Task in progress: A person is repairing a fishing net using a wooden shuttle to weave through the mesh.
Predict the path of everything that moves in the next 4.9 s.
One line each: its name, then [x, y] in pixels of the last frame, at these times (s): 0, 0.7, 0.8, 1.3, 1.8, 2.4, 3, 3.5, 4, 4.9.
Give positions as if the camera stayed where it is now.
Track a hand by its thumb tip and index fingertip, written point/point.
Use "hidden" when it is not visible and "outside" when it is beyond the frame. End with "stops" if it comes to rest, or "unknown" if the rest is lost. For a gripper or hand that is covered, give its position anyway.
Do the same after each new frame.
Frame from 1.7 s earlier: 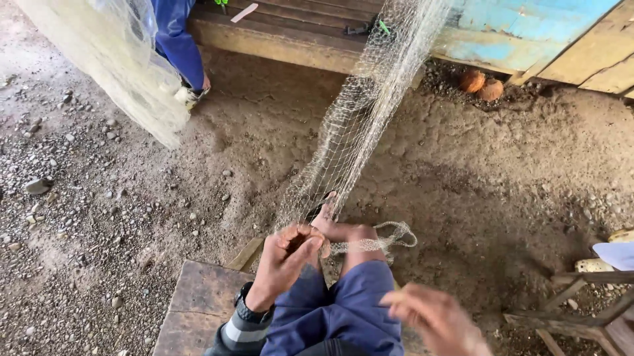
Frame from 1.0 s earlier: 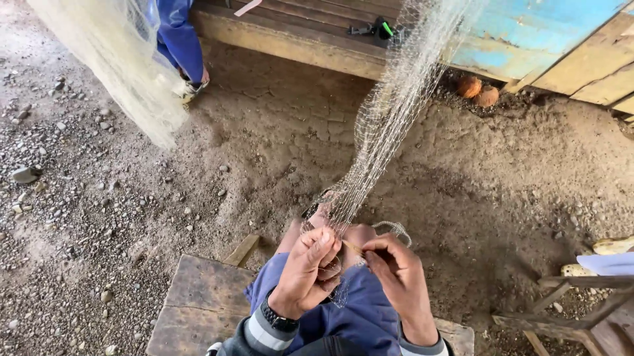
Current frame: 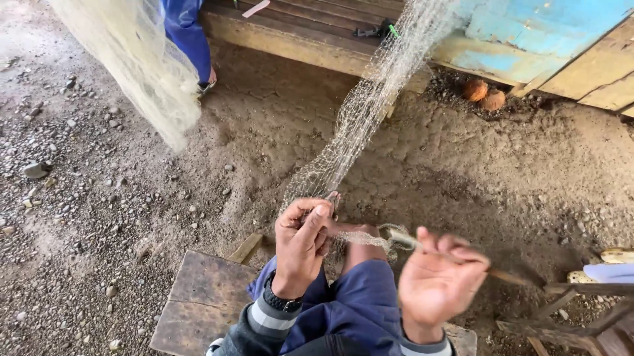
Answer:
gray mesh fishing net: [364, 111] [377, 126] [378, 127] [375, 127] [374, 127] [381, 129] [387, 128] [385, 128] [382, 130] [405, 129]
wooden netting shuttle: [466, 262] [355, 325] [353, 322] [352, 326] [351, 313] [342, 318] [340, 319] [340, 319] [354, 314] [322, 287]
left hand: [324, 209]/[327, 211] [324, 228]/[322, 233] [323, 227]/[324, 233] [322, 228]/[322, 234] [316, 228]/[324, 232] [320, 227]/[331, 238] [325, 231]/[336, 241] [324, 231]/[334, 241] [335, 235]/[341, 235] [321, 268]/[307, 269]
right hand: [477, 266]/[454, 256] [346, 311]/[339, 296] [344, 311]/[337, 296] [341, 318]/[332, 301] [346, 309]/[336, 291] [336, 311]/[325, 295] [336, 313]/[325, 296] [339, 314]/[326, 296] [348, 309]/[340, 290] [328, 294]/[319, 257]

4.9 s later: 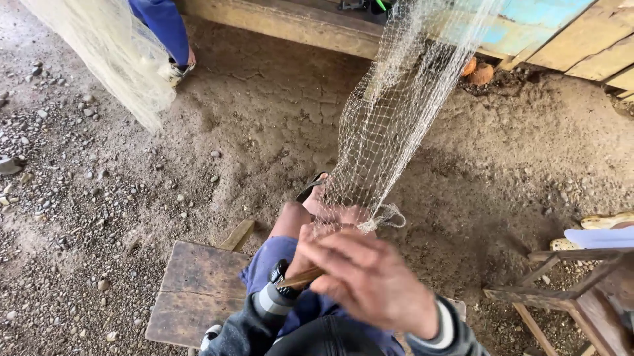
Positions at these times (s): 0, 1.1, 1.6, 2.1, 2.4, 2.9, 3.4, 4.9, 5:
gray mesh fishing net: [394, 107] [386, 110] [376, 106] [385, 111] [383, 100] [367, 103] [361, 101] [377, 104] [375, 104]
wooden netting shuttle: [312, 275] [392, 284] [406, 286] [366, 326] [397, 246] [396, 248] [361, 260] [400, 248] [397, 231]
left hand: [313, 253]/[299, 254] [343, 230]/[346, 230] [339, 225]/[340, 224] [342, 236]/[346, 231] [330, 217]/[336, 219] [322, 211]/[331, 214] [283, 186]/[293, 183] [330, 193]/[331, 204] [326, 197]/[332, 206]
right hand: [318, 282]/[308, 244] [398, 284]/[396, 290] [406, 296]/[398, 273] [363, 315]/[348, 299] [391, 247]/[384, 226] [384, 248]/[378, 229] [347, 256]/[337, 252] [402, 250]/[389, 228] [401, 233]/[392, 217]

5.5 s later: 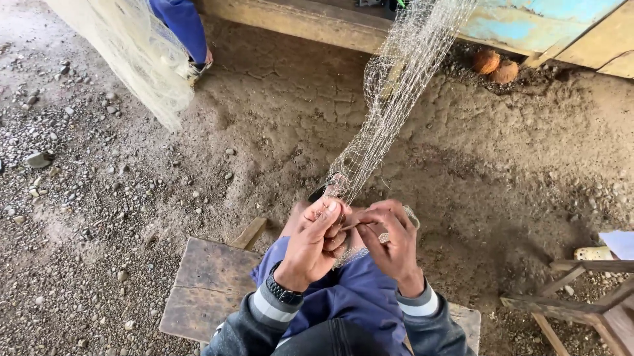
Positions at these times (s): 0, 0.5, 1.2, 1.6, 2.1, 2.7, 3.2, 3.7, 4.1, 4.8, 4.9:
gray mesh fishing net: [392, 101] [403, 102] [395, 107] [387, 104] [396, 107] [408, 103] [383, 106] [391, 106] [400, 102] [385, 100] [380, 101]
wooden netting shuttle: [359, 225] [372, 258] [574, 247] [429, 298] [405, 245] [372, 245] [544, 228] [570, 110] [589, 102] [551, 159] [524, 185]
left hand: [337, 205]/[349, 211] [348, 216]/[353, 215] [341, 238]/[343, 231] [331, 231]/[333, 229] [340, 230]/[342, 235] [343, 236]/[338, 243] [330, 230]/[332, 233] [341, 242]/[343, 232] [349, 222]/[350, 222] [336, 219]/[337, 219] [327, 220]/[328, 218]
right hand: [359, 225]/[361, 218] [380, 268]/[378, 262] [557, 257]/[541, 245] [415, 297]/[395, 282] [412, 245]/[386, 224] [369, 246]/[369, 228] [577, 233]/[540, 220] [598, 97]/[566, 98] [624, 87]/[587, 90] [591, 146]/[567, 145] [547, 171]/[521, 174]

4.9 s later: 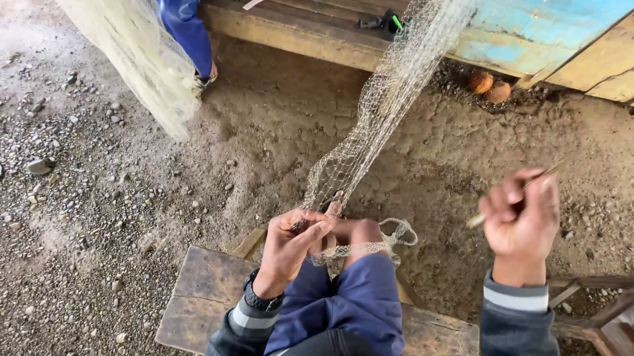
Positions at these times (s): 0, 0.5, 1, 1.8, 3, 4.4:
gray mesh fishing net: [381, 114] [376, 116] [371, 115] [393, 117] [396, 122] [377, 126]
wooden netting shuttle: [517, 194] [422, 318] [355, 248] [349, 238] [407, 293] [402, 252]
left hand: [329, 226]/[331, 224] [323, 240]/[321, 235] [308, 221]/[309, 236] [330, 235]/[335, 238] [341, 244]/[341, 235] [328, 236]/[332, 236]
right hand: [538, 181]/[514, 183] [405, 324]/[388, 321] [359, 254]/[349, 248] [337, 246]/[331, 231] [394, 297]/[387, 283] [407, 250]/[384, 234]

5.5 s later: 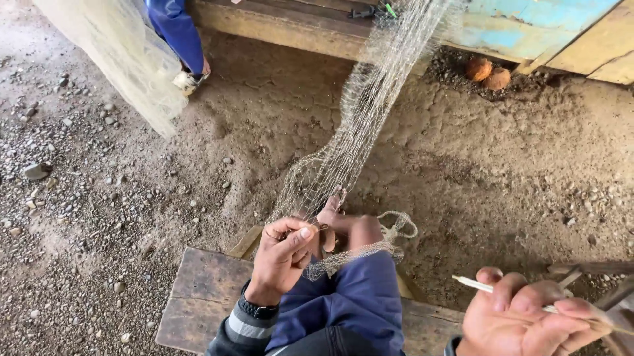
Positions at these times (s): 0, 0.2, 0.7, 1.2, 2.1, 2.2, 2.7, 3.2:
gray mesh fishing net: [365, 117] [366, 120] [375, 121] [384, 117] [382, 113] [385, 114] [389, 114] [399, 110]
wooden netting shuttle: [540, 307] [528, 303] [360, 353] [352, 262] [366, 245] [356, 245] [415, 260] [392, 267]
left hand: [309, 232]/[311, 231] [313, 236]/[318, 232] [340, 243]/[341, 243] [326, 230]/[328, 246] [328, 231]/[331, 248] [330, 233]/[331, 252] [344, 226]/[352, 218] [336, 197]/[342, 210]
right hand: [572, 326]/[556, 310] [532, 309]/[522, 298] [346, 337]/[362, 340] [364, 258]/[355, 255] [371, 248]/[363, 242] [363, 245]/[356, 243] [405, 274]/[401, 241] [383, 268]/[366, 256]

